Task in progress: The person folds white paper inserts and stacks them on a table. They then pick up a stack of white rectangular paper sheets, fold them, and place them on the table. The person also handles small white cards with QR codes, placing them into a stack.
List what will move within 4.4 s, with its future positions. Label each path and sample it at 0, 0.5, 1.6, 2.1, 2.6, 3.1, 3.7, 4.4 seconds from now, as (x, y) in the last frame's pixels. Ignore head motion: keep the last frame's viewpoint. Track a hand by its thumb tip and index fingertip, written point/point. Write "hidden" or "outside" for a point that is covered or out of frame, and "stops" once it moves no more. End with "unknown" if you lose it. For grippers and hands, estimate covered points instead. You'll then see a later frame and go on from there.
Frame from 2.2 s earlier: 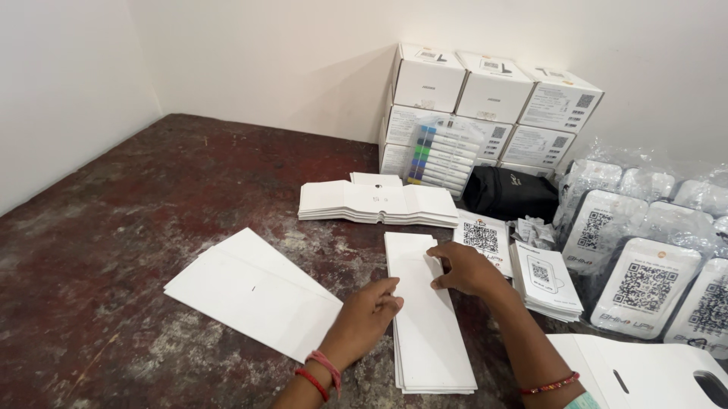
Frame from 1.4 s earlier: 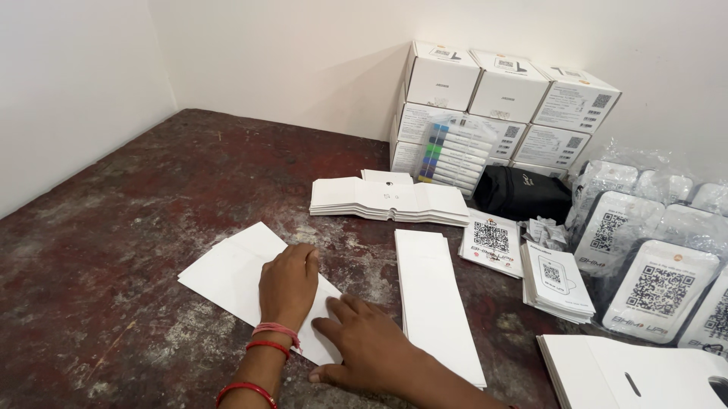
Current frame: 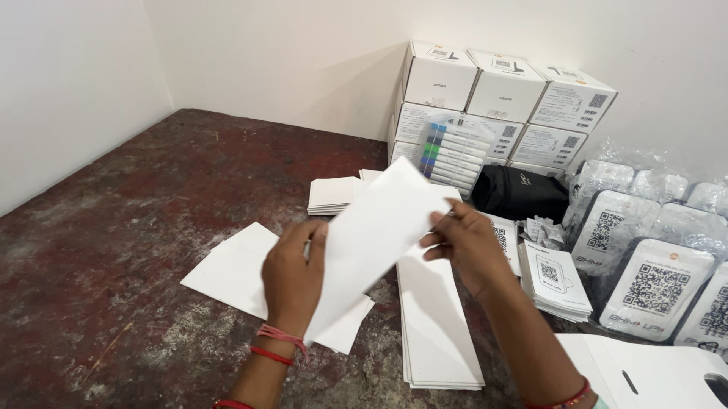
white rectangular paper sheet: (370, 241) (433, 303) (442, 308) (439, 307) (439, 307) (439, 307) (439, 307) hidden
white rectangular paper sheet: (259, 284) (259, 284) (259, 284) (259, 284) (269, 292) (279, 266) (440, 195) (448, 275)
left hand: (324, 231)/(324, 233) (408, 313)/(406, 284) (415, 322)/(413, 290) (360, 267)/(364, 251) (348, 263)/(343, 262) (358, 250)/(350, 239) (362, 250)/(341, 217) (423, 305)/(415, 328)
right hand: (435, 215)/(436, 200) (461, 238)/(458, 224) (444, 274)/(446, 257) (382, 289)/(386, 264) (352, 349)/(361, 277) (383, 267)/(384, 260) (526, 179)/(523, 183) (461, 237)/(462, 209)

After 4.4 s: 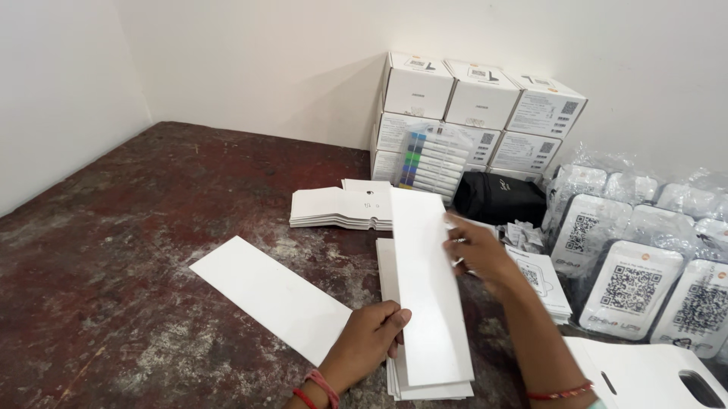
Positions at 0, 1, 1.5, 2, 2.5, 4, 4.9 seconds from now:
white rectangular paper sheet: (430, 284) (425, 316) (422, 314) (422, 314) (422, 314) (422, 314) hidden
white rectangular paper sheet: (279, 298) (279, 298) (271, 299) (272, 303) (274, 297) (346, 274) (421, 310)
left hand: (408, 314)/(400, 337) (368, 306)/(372, 295) (299, 270)/(299, 266) (272, 252)/(261, 244) (212, 265)/(186, 259) (319, 241)/(325, 234) (404, 280)/(375, 260)
right hand: (444, 244)/(445, 216) (428, 280)/(433, 262) (318, 353)/(335, 296) (319, 349)/(336, 295) (323, 372)/(333, 313) (380, 258)/(384, 221) (435, 272)/(437, 263)

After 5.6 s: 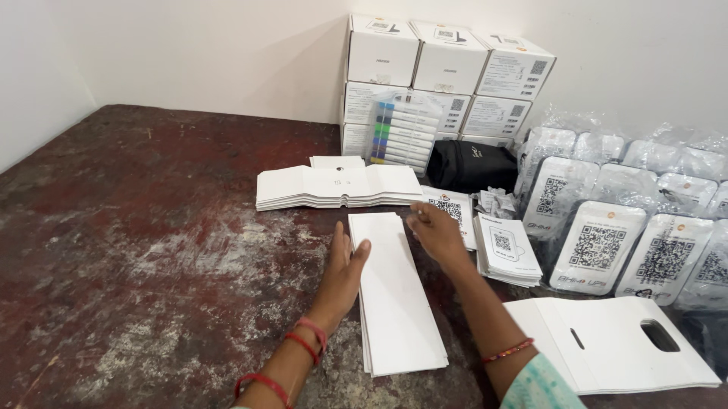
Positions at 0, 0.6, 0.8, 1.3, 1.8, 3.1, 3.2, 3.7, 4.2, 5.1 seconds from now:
left hand: (368, 242)/(340, 225) (386, 228)/(352, 203) (398, 239)/(361, 200) (404, 392)/(422, 307) (402, 380)/(415, 323) (373, 260)/(360, 246) (373, 263)/(360, 250) (361, 266)/(365, 257) (374, 267)/(371, 254) (385, 394)/(418, 309)
right hand: (407, 221)/(410, 210) (401, 202)/(406, 192) (397, 207)/(404, 194) (387, 216)/(393, 198) (373, 227)/(386, 206) (432, 217)/(421, 215) (435, 237)/(425, 232) (441, 250)/(429, 243) (433, 250)/(424, 242) (433, 254)/(421, 246)

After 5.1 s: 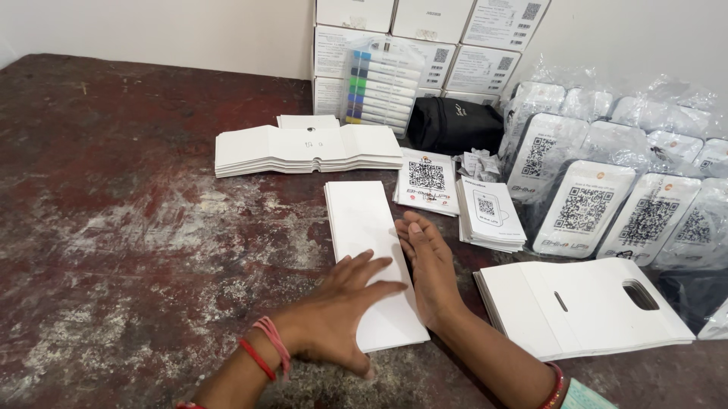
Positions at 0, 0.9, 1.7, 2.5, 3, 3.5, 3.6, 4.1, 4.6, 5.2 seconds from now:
white rectangular paper sheet: (375, 260) (374, 260) (376, 255) (367, 246) hidden hidden hidden hidden hidden hidden
stack of white rectangular sheets: (374, 261) (372, 261) (376, 257) (367, 248) (357, 194) (362, 250) (361, 248) (360, 246) (343, 231) (340, 227)
left hand: (366, 376)/(399, 284) (382, 257)/(351, 225) (318, 220)/(321, 215) (348, 248)/(341, 235) (315, 217)/(252, 175) (348, 247)/(320, 235) (346, 248)/(319, 234) (343, 244)/(317, 235) (313, 235)/(293, 219) (299, 229)/(290, 210)
right hand: (415, 225)/(402, 217) (407, 228)/(395, 221) (416, 224)/(404, 217) (397, 234)/(401, 222) (417, 236)/(424, 211) (404, 259)/(408, 236) (403, 257)/(407, 235) (394, 255)/(400, 233) (412, 230)/(403, 215) (402, 229)/(396, 210)

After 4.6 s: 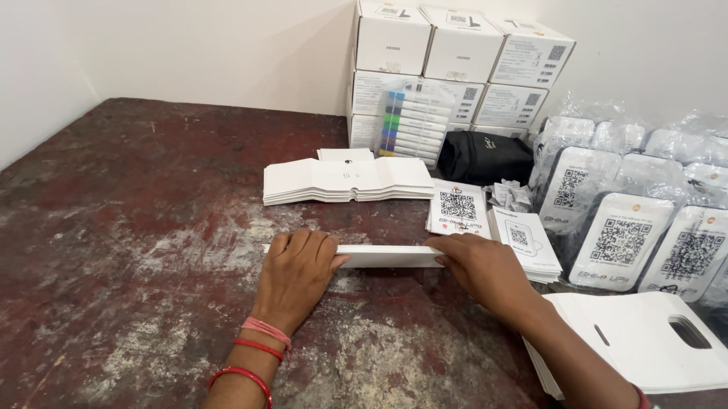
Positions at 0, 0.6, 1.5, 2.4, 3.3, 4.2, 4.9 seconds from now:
stack of white rectangular sheets: (373, 256) (370, 252) (341, 243) (334, 248) (336, 258) stops
left hand: (348, 259)/(330, 243) (335, 253)/(328, 235) (338, 278)/(316, 242) (313, 250)/(287, 223) (296, 244)/(288, 167) (295, 213)/(291, 177) (283, 220)/(287, 179)
right hand: (441, 257)/(432, 242) (431, 255)/(426, 237) (418, 258)/(403, 239) (373, 272)/(338, 217) (408, 220)/(382, 163) (407, 206)/(373, 164) (402, 213)/(369, 168)

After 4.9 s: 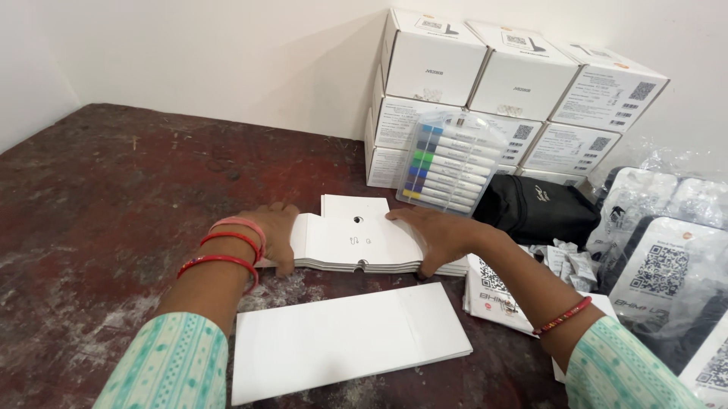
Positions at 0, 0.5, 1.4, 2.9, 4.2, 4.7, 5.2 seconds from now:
stack of white rectangular sheets: (350, 341) (350, 341) (350, 341) (313, 358) (299, 359) stops
stack of white QR code cards: (502, 286) (502, 286) (503, 285) (499, 315) (502, 333) (514, 344) (518, 345)
left hand: (281, 278)/(290, 220) (316, 273)/(316, 187) (492, 305)/(466, 287) (443, 384)/(424, 313) (462, 363)/(449, 313) outside/(502, 328) (308, 292)/(260, 263)
right hand: (429, 278)/(391, 214) (461, 245)/(460, 194) (518, 284)/(526, 251) (467, 266)/(482, 242) (461, 283)/(481, 270) (466, 277)/(478, 274) (456, 322)/(446, 290)

